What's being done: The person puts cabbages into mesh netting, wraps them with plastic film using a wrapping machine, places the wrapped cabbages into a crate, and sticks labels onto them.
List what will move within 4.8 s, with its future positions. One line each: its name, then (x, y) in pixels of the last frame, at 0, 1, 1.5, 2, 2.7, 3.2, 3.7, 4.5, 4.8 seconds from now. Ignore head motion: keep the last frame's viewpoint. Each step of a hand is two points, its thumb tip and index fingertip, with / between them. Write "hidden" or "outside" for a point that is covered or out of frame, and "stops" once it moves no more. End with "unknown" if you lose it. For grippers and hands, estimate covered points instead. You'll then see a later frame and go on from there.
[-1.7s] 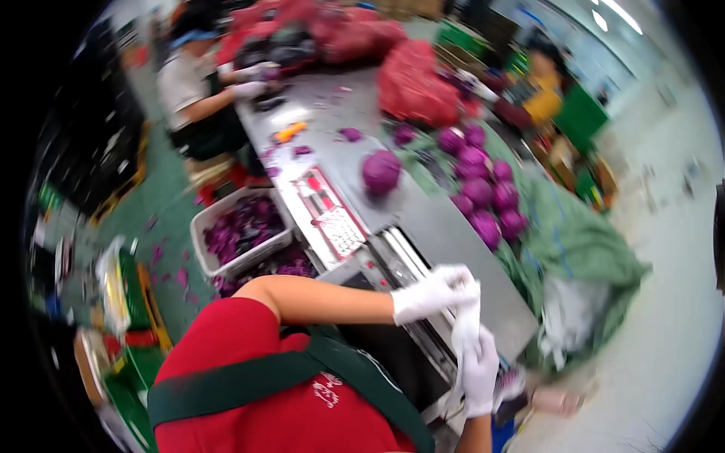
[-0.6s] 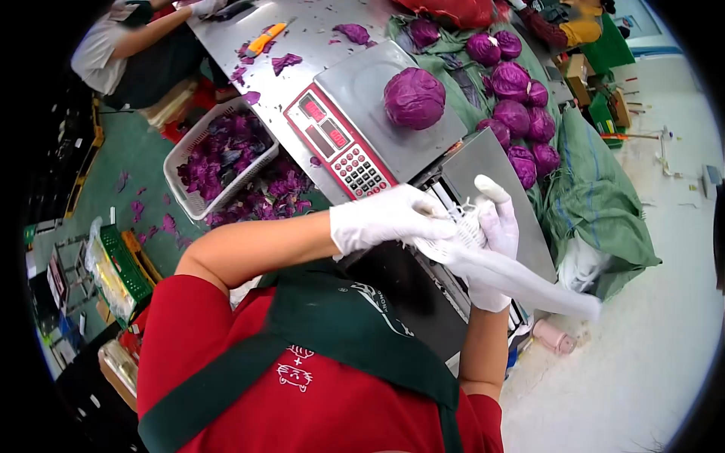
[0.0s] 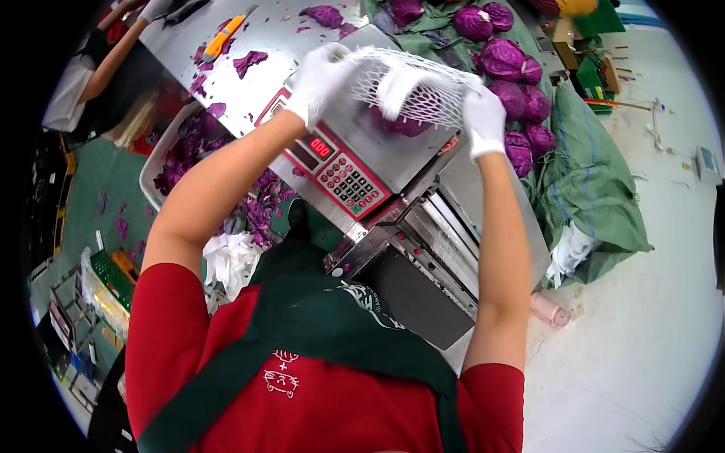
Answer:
purple cabbage: (403, 110) (410, 322) (529, 296) (515, 251) (517, 252) (517, 252) (484, 313) (436, 330) (386, 324)
white foam mesh sleeve: (406, 88) (404, 320) (522, 295) (510, 250) (511, 246) (511, 246) (477, 307) (430, 325) (382, 321)
clear plastic film sheet: hidden hidden hidden hidden (484, 289) (553, 280) (495, 321) (445, 339) (393, 330)
left hand: (366, 58)/(354, 62) (400, 275)/(420, 289) (548, 298)/(550, 283) (541, 231)/(529, 227) (460, 254)/(479, 263) (532, 292)/(583, 255) (525, 305)/(494, 306) (416, 311)/(414, 319) (396, 331)/(394, 331)
right hand: (471, 88)/(466, 88) (457, 291)/(435, 277) (554, 284)/(547, 278) (545, 244)/(530, 233) (505, 312)/(505, 307) (569, 294)/(585, 287) (503, 344)/(495, 311) (471, 352)/(460, 356) (395, 328)/(389, 323)

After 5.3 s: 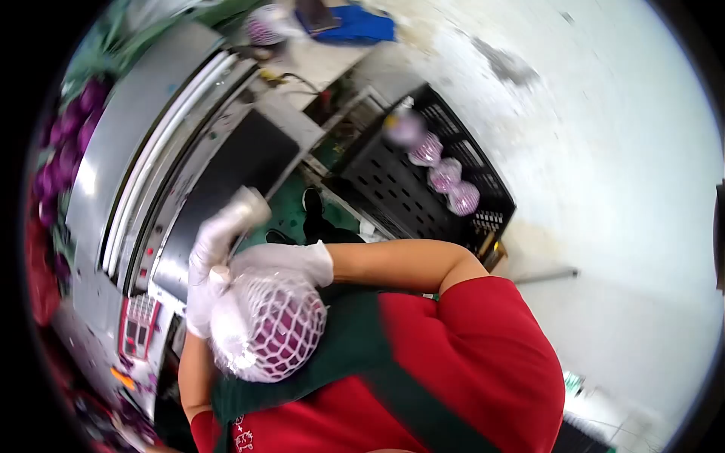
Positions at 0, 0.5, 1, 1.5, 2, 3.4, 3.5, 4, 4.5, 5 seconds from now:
purple cabbage: (270, 324) (363, 244) (384, 155) hidden hidden hidden hidden hidden hidden hidden
white foam mesh sleeve: (270, 324) (354, 247) (384, 156) hidden hidden hidden hidden hidden hidden hidden
large purple cabbage: (83, 139) (83, 139) (83, 139) (83, 139) (90, 133) (90, 159) (87, 163) (85, 178) stops
white foam mesh sleeve: hidden hidden hidden hidden hidden hidden outside (123, 145) (153, 197) (156, 176)
clear plastic film sheet: (267, 324) (381, 237) (386, 154) hidden hidden hidden hidden hidden hidden hidden
left hand: (230, 268)/(244, 239) (369, 163)/(369, 157) (290, 186)/(289, 177) (68, 166)/(60, 169) (87, 124)/(79, 133) (94, 153)/(69, 138) (84, 159)/(59, 150) (100, 150)/(107, 139) (98, 200)/(95, 189) (97, 206)/(109, 203)
right hand: (236, 272)/(230, 280) (436, 219)/(379, 185) (393, 140)/(385, 139) (315, 89)/(315, 76) (76, 139)/(95, 117) outside outside (122, 134)/(130, 132) (118, 165)/(122, 180) (117, 150)/(111, 148)

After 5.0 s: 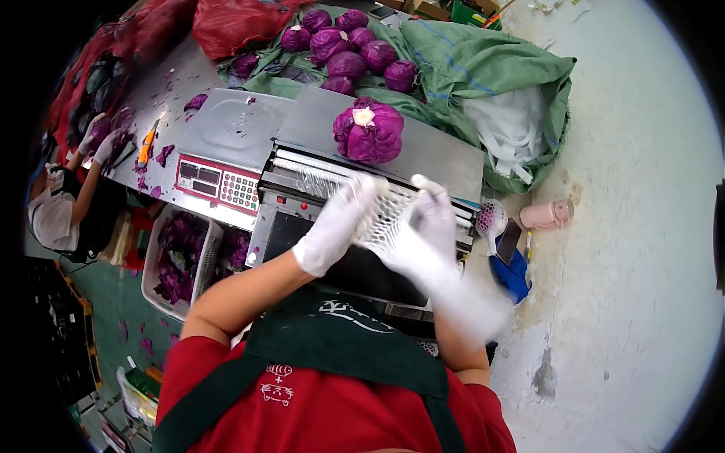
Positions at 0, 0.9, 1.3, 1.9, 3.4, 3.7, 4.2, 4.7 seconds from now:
large purple cabbage: (368, 131) (360, 163) (336, 252) (407, 175) (393, 137) (393, 137) (398, 119) (381, 254)
white foam mesh sleeve: (413, 243) (365, 155) (343, 253) (407, 173) (393, 137) (393, 137) (398, 119) (381, 254)
clear plastic film sheet: hidden hidden hidden hidden (380, 197) (375, 196) (393, 129) (371, 250)
left hand: (387, 193)/(387, 203) (350, 121)/(374, 128) (323, 169)/(362, 196) (338, 115)/(373, 131) (302, 173)/(328, 162) (305, 174)/(308, 179) (379, 140)/(387, 87) (363, 210)/(374, 244)
right hand: (421, 195)/(418, 183) (412, 132)/(396, 124) (379, 254)/(340, 246) (484, 153)/(456, 120) (459, 221)/(448, 209) (455, 227)/(452, 229) (406, 140)/(427, 101) (410, 273)/(387, 259)

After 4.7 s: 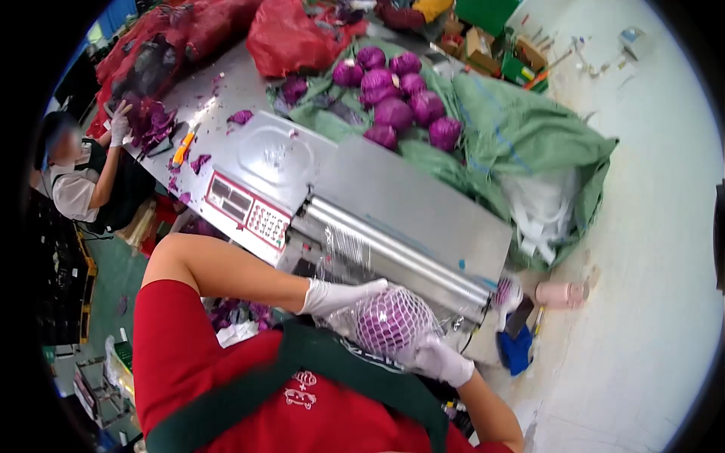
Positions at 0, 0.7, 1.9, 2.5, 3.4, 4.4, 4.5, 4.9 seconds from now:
large purple cabbage: (393, 323) (383, 341) (377, 440) (404, 424) hidden hidden hidden hidden
white foam mesh sleeve: (393, 323) (383, 341) (377, 440) (404, 424) hidden hidden hidden hidden
purple cabbage: (393, 114) (393, 114) (393, 114) (393, 114) (393, 114) (327, 99) (294, 132) (287, 156)
clear plastic film sheet: (385, 317) (384, 342) (380, 442) (405, 425) hidden hidden hidden hidden
left hand: (385, 281)/(389, 311) (319, 298)/(322, 308) (421, 407)/(425, 405) (409, 406)/(406, 405) (385, 113)/(373, 93) (339, 103)/(341, 76) (305, 139)/(316, 109) (298, 150)/(297, 123)
right hand: (417, 345)/(398, 326) (445, 368)/(426, 375) outside/(424, 425) (415, 437)/(416, 427) (457, 355)/(463, 353) (454, 353)/(456, 350) (454, 352)/(457, 351) (525, 270)/(530, 262)

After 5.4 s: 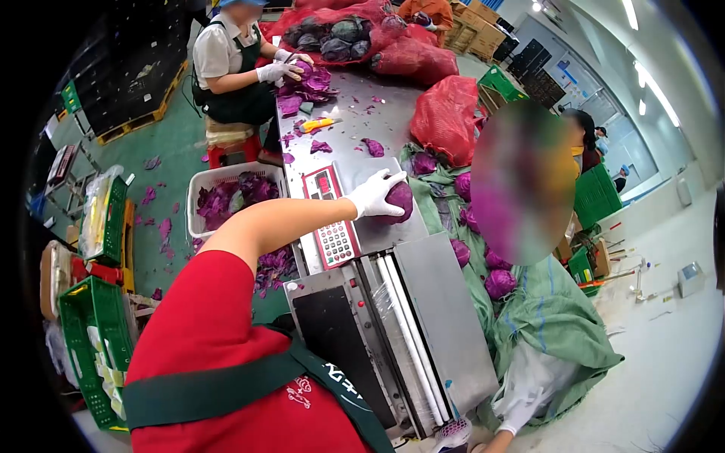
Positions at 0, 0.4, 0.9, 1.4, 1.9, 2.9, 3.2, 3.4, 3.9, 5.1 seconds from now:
purple cabbage: (391, 200) (390, 200) (390, 200) (390, 200) (390, 200) (340, 226) (319, 285) (335, 347) (433, 361) (466, 335)
white foam mesh sleeve: hidden (495, 425) (388, 426) (332, 340) (403, 271) (345, 211) (322, 274) (336, 340) (434, 366) (464, 337)
left hand: (399, 214)/(405, 175) (441, 255)/(450, 237) (432, 386)/(443, 372) (423, 337)/(425, 334) (374, 266)/(378, 273) (348, 182)/(362, 206) (355, 236)/(365, 257) (359, 281)/(367, 296) (450, 343)/(458, 335) (404, 293)/(396, 295)
right hand: (517, 401)/(521, 397) (518, 430)/(526, 421) (417, 392)/(417, 382) (430, 342)/(435, 319) (439, 254)/(431, 247) (390, 216)/(385, 215) (385, 278)/(361, 268) (385, 352)/(380, 342) (472, 361)/(457, 350) (441, 419)/(439, 416)

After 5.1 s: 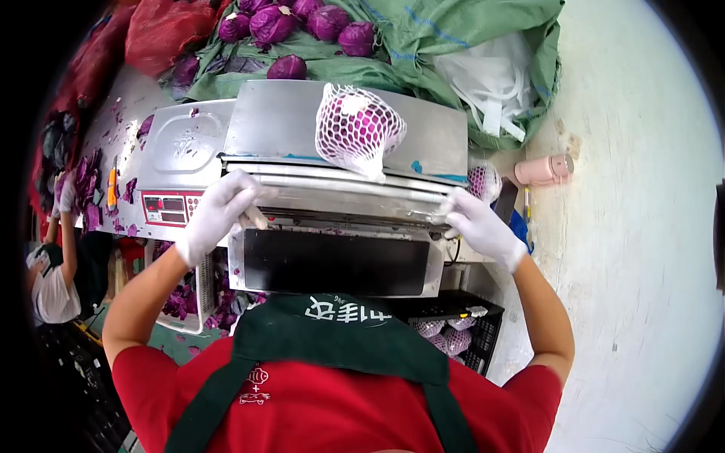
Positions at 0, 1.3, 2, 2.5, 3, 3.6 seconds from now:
purple cabbage: (359, 128) (356, 277) (344, 301) (351, 393) (431, 400) (419, 369)
white foam mesh sleeve: (359, 131) (356, 277) (344, 300) (350, 393) (431, 400) (419, 368)
clear plastic film sheet: (351, 200) (355, 269) (344, 297) (353, 390) (429, 399) (419, 368)
left hand: (256, 188)/(256, 197) (298, 304)/(295, 280) (337, 307)/(349, 300) (375, 367)/(383, 357) (431, 354)/(434, 344) (404, 348)/(401, 346)
right hand: (448, 215)/(442, 214) (416, 288)/(394, 268) (353, 299)/(341, 292) (348, 344)/(331, 332) (440, 391)/(439, 383) (432, 376)/(428, 377)

